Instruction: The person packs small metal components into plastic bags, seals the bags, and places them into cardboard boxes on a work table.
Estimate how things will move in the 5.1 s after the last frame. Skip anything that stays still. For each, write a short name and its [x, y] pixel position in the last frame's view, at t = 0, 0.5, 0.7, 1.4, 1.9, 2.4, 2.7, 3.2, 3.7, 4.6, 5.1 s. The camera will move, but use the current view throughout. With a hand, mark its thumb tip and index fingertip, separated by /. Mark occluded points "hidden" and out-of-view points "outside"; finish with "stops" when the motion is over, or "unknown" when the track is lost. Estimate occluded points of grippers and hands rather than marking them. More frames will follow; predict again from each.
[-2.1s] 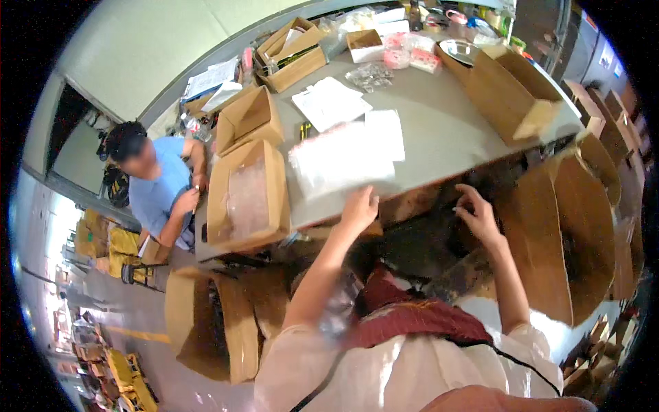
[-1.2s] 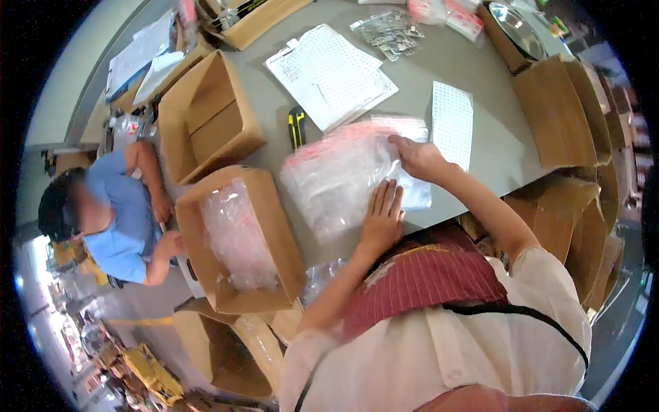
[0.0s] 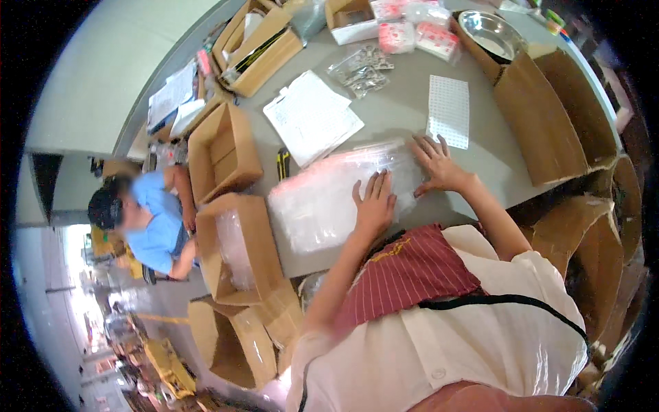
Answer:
white sticker sheet: [449, 110] [449, 110] [459, 102] [457, 100] [466, 113] [435, 163] [413, 157] [407, 148] [401, 153] [383, 165] [400, 176]
left hand: [392, 198]/[387, 175] [441, 194]/[448, 173] [445, 184]/[443, 158] [413, 179]/[407, 157] [410, 172]/[404, 151] [397, 145]/[408, 145] [394, 154]/[399, 145] [393, 174]/[394, 157] [387, 170]/[389, 156] [361, 134]/[381, 133] [382, 178]/[390, 158]
right hand: [417, 191]/[415, 142] [464, 137]/[491, 121] [449, 132]/[481, 115] [454, 133]/[480, 114] [470, 141]/[483, 129] [452, 175]/[440, 150] [445, 177]/[434, 161] [440, 154]/[429, 145] [430, 156]/[427, 159] [403, 190]/[393, 131] [410, 168]/[419, 130]

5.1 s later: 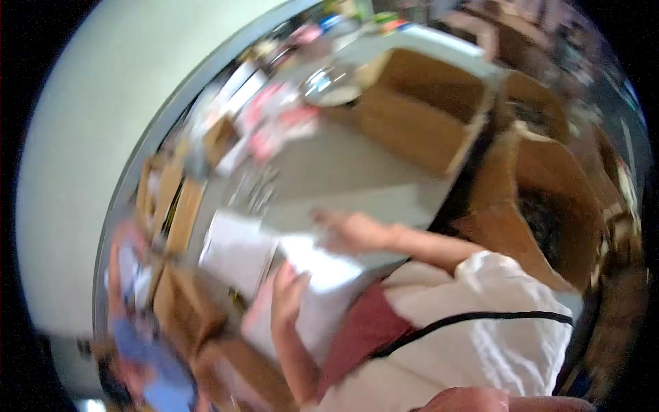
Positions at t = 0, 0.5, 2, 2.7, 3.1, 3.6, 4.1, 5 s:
white sticker sheet: [321, 264] [327, 245] [317, 263] [321, 269] [311, 270] [305, 284] [303, 279] [284, 263]
left hand: [309, 274]/[307, 254] [326, 270]/[327, 250] [327, 265]/[309, 256] [303, 279]/[305, 268] [295, 281]/[294, 271] [301, 290]/[286, 284] [280, 292]/[274, 291] [304, 291]/[278, 274]
right hand: [327, 251]/[316, 216] [328, 276]/[308, 232] [311, 260]/[306, 228] [316, 254]/[314, 251] [316, 263]/[311, 255] [319, 283]/[310, 276] [313, 270]/[303, 261] [307, 276]/[293, 256]

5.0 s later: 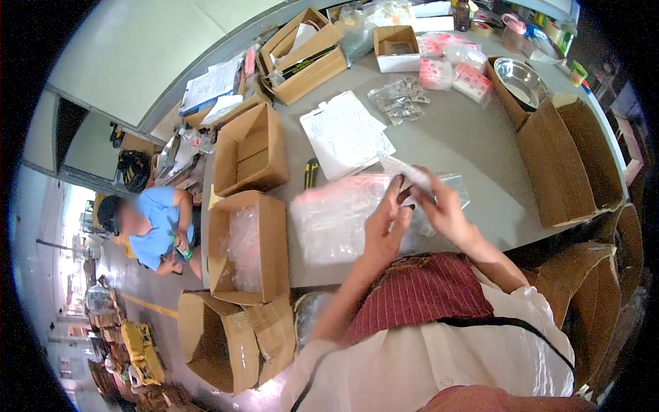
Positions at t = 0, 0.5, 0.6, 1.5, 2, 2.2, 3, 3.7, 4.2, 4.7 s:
white sticker sheet: [406, 172] [403, 204] [398, 206] [400, 209] [394, 216] [371, 228] [324, 309] [318, 332] [328, 326] [333, 325]
left hand: [407, 207]/[393, 177] [388, 200]/[385, 194] [385, 202]/[380, 194] [390, 230]/[395, 218] [381, 246]/[384, 226] [363, 256]/[363, 239] [341, 334]/[327, 328] [328, 352]/[319, 350] [338, 344]/[328, 344] [345, 343]/[334, 342]
right hand: [412, 199]/[414, 174] [422, 195]/[412, 183] [421, 192]/[413, 180] [413, 190]/[405, 174] [401, 187]/[390, 179] [373, 196]/[359, 187] [299, 280]/[291, 279] [296, 315]/[290, 314] [304, 309]/[300, 309] [310, 304]/[305, 306]

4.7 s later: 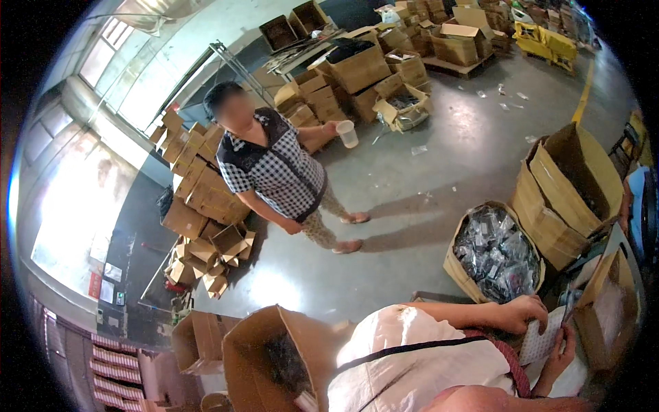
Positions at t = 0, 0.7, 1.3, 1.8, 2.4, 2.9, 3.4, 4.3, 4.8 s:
white sticker sheet: [542, 336] [527, 344] [515, 389] [537, 404] outside outside outside outside outside
left hand: [529, 333]/[538, 331] [518, 337]/[530, 336] [514, 375]/[523, 382] [540, 384]/[545, 393] [551, 385]/[551, 403] [545, 393]/[546, 408] [540, 394]/[541, 409] stops
right hand: [562, 334]/[564, 327] [540, 348]/[548, 340] [522, 394]/[526, 394] outside outside outside outside outside outside

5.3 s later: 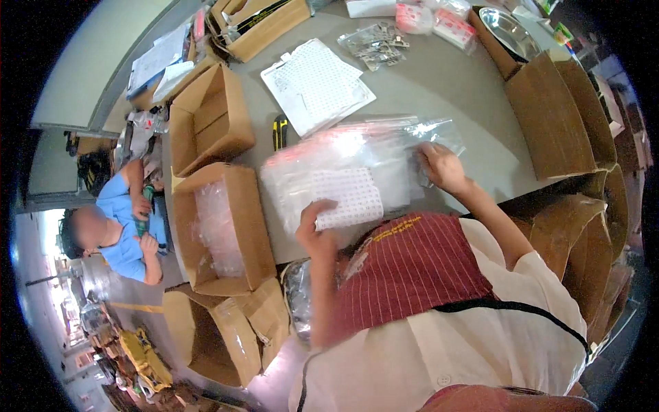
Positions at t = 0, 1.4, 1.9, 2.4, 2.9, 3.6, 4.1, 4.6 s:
white sticker sheet: [347, 198] [340, 197] [336, 198] [326, 203] [337, 197] [349, 192] [338, 196] [349, 195]
clear zip bag: [437, 146] [475, 135] [433, 141] [444, 149] [494, 93] [581, 121] hidden hidden
left hand: [329, 225]/[328, 205] [321, 230]/[322, 203] [319, 230]/[319, 205] [315, 232]/[312, 209] [324, 227]/[323, 204] [322, 211]/[324, 193] [330, 236]/[325, 213] [340, 235]/[337, 211]
right hand: [424, 159]/[422, 150] [483, 137]/[479, 129] [448, 168]/[441, 154] [437, 142]/[425, 119] [508, 106]/[508, 102] [588, 118]/[587, 115] [565, 95]/[566, 84] [507, 80]/[490, 58]

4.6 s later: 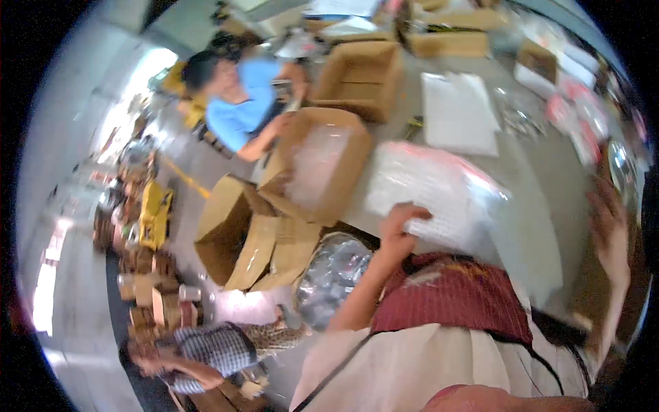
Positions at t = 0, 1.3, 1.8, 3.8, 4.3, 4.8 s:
white sticker sheet: [438, 211] [450, 215] [452, 220] [445, 217] [428, 206] [435, 215]
clear zip bag: hidden hidden hidden [484, 214] [484, 219] [529, 222]
left hand: [410, 234]/[422, 215] [425, 232]/[436, 217] [431, 234]/[439, 221] [427, 229]/[436, 219] [399, 212]/[412, 203] [405, 220]/[421, 207]
right hand: [596, 215]/[595, 190] [461, 198]/[462, 192] [462, 202]/[463, 195] [479, 202]/[482, 194] [483, 231]/[483, 221] [540, 238]/[539, 223]

